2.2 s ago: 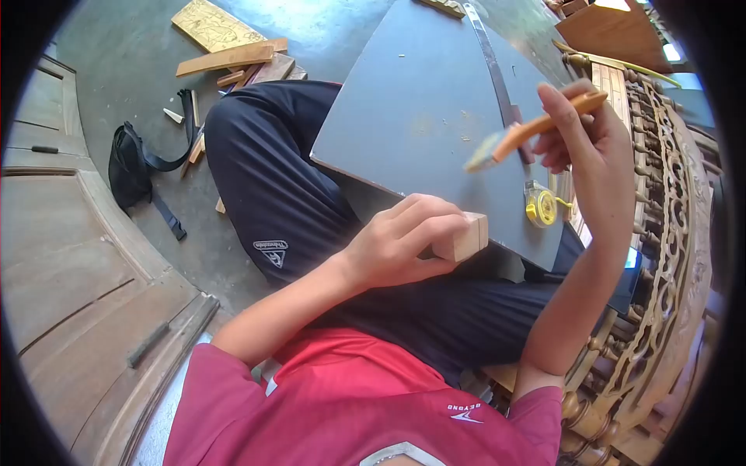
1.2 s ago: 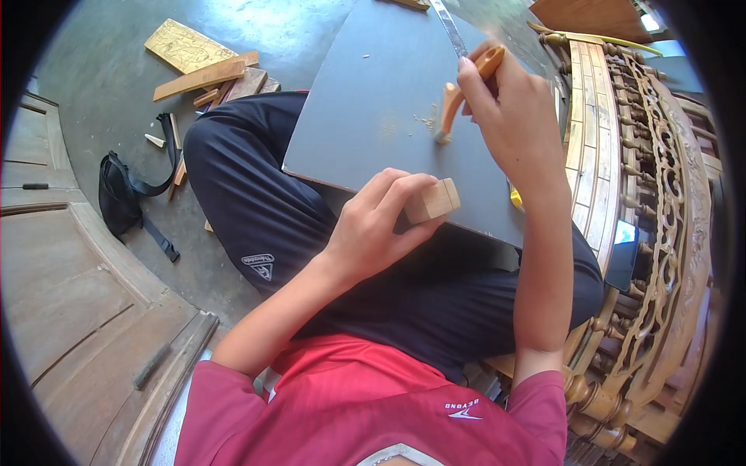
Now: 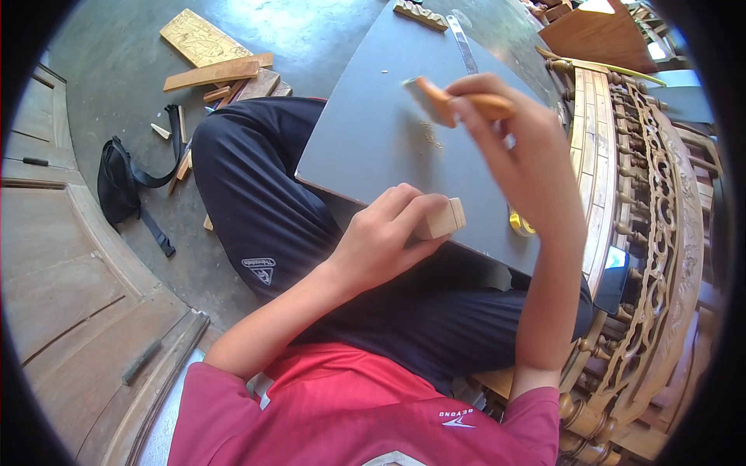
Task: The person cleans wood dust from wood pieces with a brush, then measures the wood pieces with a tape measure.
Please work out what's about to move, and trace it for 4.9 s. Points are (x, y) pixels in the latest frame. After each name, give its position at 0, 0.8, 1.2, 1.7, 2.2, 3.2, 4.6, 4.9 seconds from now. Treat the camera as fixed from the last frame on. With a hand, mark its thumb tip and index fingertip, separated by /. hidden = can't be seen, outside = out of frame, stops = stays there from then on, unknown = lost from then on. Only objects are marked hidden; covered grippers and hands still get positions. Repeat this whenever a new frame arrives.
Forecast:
orange-handled paintbrush: (449, 105) (483, 99) (428, 89) (440, 142) (434, 89) (408, 82) (415, 55) (460, 63)
small wooden block: (442, 219) (441, 220) (442, 219) (445, 247) (446, 243) (443, 237) stops
left hand: (440, 237)/(443, 201) (439, 237)/(443, 202) (440, 238)/(443, 203) (435, 264)/(449, 231) (438, 260)/(449, 229) (441, 256)/(447, 219) stops
right hand: (461, 102)/(460, 97) (490, 68)/(500, 85) (439, 55)/(448, 65) (428, 80)/(456, 110) (447, 27)/(460, 64) (409, 23)/(429, 62) (429, 10)/(434, 31) (450, 30)/(466, 39)

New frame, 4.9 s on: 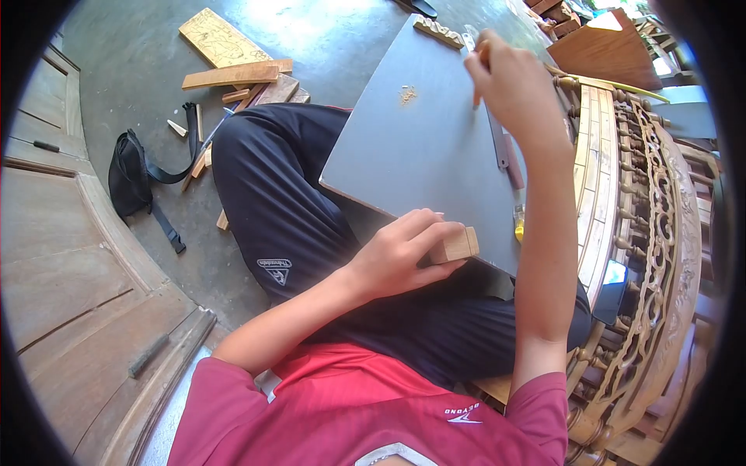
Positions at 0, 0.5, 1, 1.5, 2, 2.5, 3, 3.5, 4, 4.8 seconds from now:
orange-handled paintbrush: (478, 84) (431, 69) (420, 68) (400, 46) (473, 24) (576, 198) (557, 212) (550, 244) (541, 255) (560, 265)
small wooden block: (456, 245) (456, 245) (455, 245) (454, 244) (456, 243) (461, 246) (466, 167) (460, 165) stops
left hand: (453, 262)/(459, 227) (452, 263)/(459, 226) (451, 263)/(456, 227) (453, 263)/(458, 226) (452, 261)/(458, 225) (454, 260)/(469, 228) (463, 182)/(471, 143) (458, 180)/(462, 147) (458, 182)/(466, 150) (461, 186)/(462, 140)
right hand: (471, 53)/(484, 61) (437, 53)/(442, 56) (422, 19)/(431, 37) outside/(413, 23) (488, 17)/(490, 24) (599, 193)/(592, 190) (555, 220)/(554, 210) (562, 255)/(547, 241) (535, 254)/(540, 255) (555, 257)/(558, 258)

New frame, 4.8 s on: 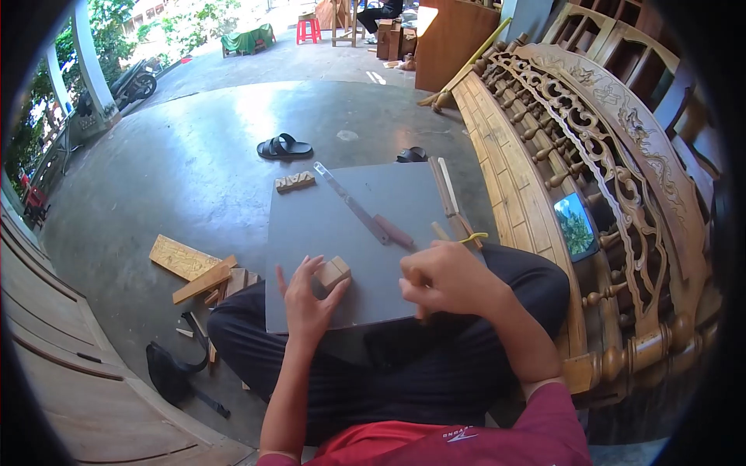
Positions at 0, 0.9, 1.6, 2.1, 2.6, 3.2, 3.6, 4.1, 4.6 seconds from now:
orange-handled paintbrush: (417, 285) (411, 294) (410, 314) (405, 308) (405, 304) (397, 299) (394, 290) (368, 249) (380, 263)
right hand: (401, 286)/(416, 281) (399, 298)/(413, 294) (398, 303)/(411, 298) (396, 298)/(411, 293) (395, 308)/(407, 301) (387, 309)/(397, 297) (387, 295)/(395, 286) (377, 260)/(369, 243) (389, 262)/(379, 247)

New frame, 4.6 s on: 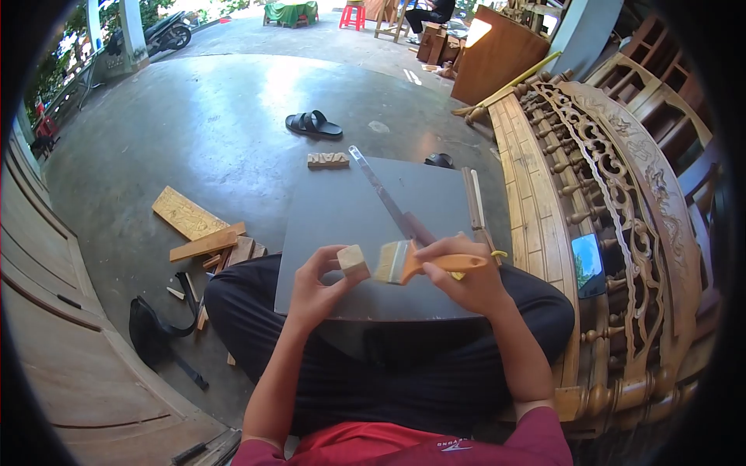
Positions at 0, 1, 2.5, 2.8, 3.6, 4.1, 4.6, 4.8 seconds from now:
orange-handled paintbrush: (422, 263) (410, 249) (413, 237) (408, 254) (410, 259) (412, 258) (384, 255) (379, 250)
left hand: (363, 276)/(350, 249) (357, 271)/(348, 238) (367, 278)/(346, 232) (367, 278)/(347, 231) (362, 278)/(356, 239) (365, 277)/(346, 240) (367, 276)/(348, 233) (374, 278)/(357, 232)
right hand: (432, 264)/(424, 246) (416, 267)/(410, 250) (420, 253)/(417, 234) (418, 260)/(413, 246) (412, 265)/(417, 262) (412, 269)/(413, 257) (417, 276)/(393, 261) (414, 283)/(393, 267)

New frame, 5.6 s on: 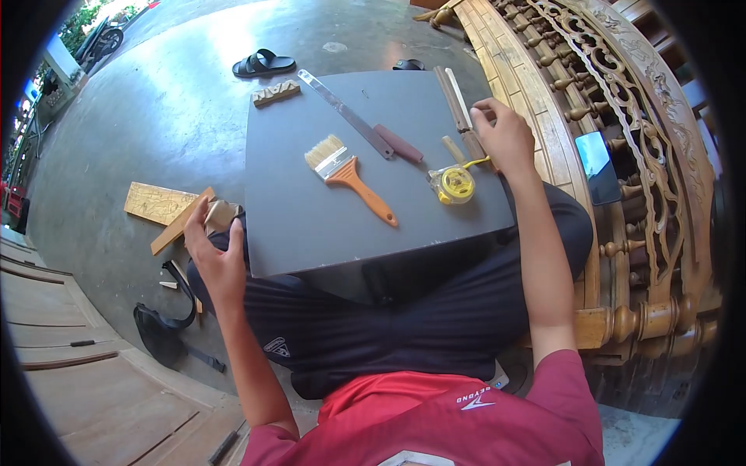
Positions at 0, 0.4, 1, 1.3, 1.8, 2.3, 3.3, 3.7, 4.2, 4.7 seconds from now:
small wooden block: (220, 216) hidden hidden hidden hidden (222, 186) stops
long dark wood strip: (450, 99) (447, 98) (431, 98) (433, 99) (430, 103) (429, 105) (424, 114) (262, 182) (282, 172) (299, 172)
left hand: (233, 221)/(207, 200) (278, 215)/(259, 193) (321, 208)/(309, 185) (329, 207)/(318, 184) (340, 207)/(328, 184) (340, 207)/(329, 184) (349, 196)/(333, 171) (289, 172)/(292, 160) (287, 178)/(313, 174) (290, 183)/(326, 176)
right hand: (476, 115)/(477, 113) (457, 125)/(470, 121) (452, 117)/(466, 110) (452, 122)/(460, 112) (450, 125)/(455, 116) (450, 130)/(455, 121) (444, 133)/(441, 132) (369, 154)/(377, 142) (376, 153)/(388, 140) (443, 196)/(455, 162)

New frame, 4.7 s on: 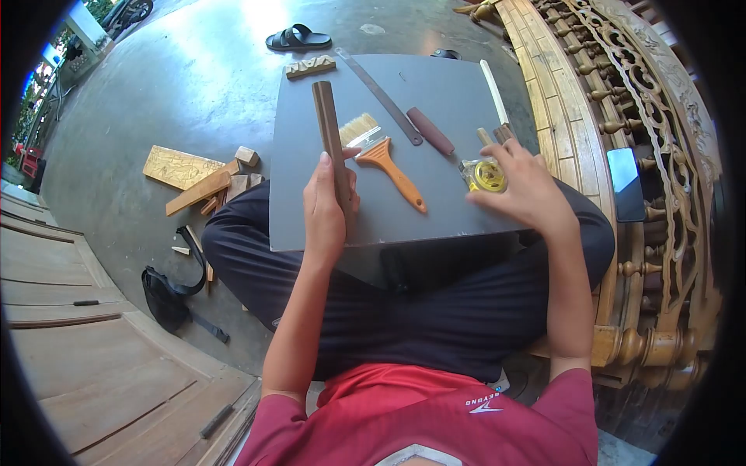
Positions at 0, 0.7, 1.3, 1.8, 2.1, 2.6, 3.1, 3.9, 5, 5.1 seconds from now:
long dark wood strip: (332, 146) (435, 158) (442, 162) (364, 130) (346, 129) (354, 140) (362, 134) (353, 137) (329, 147) (323, 143)
yellow tape measure: (486, 176) (503, 146) (494, 158) (416, 232) (412, 236) (416, 237) (414, 238) (412, 235) (408, 237) (406, 238)
left hand: (321, 156)/(358, 154) (414, 184)/(423, 173) (425, 190)/(428, 179) (356, 150)/(386, 145) (339, 144)/(367, 124) (345, 147)/(371, 125) (350, 149)/(376, 129) (348, 150)/(374, 129) (312, 142)/(334, 111) (305, 140)/(328, 108)
right hand: (476, 189)/(490, 157) (521, 127)/(482, 124) (525, 127)/(480, 125) (416, 202)/(396, 210) (409, 207)/(395, 224) (403, 216)/(401, 224) (402, 216)/(400, 222) (404, 210)/(400, 221) (392, 214)/(401, 236) (393, 213)/(403, 238)

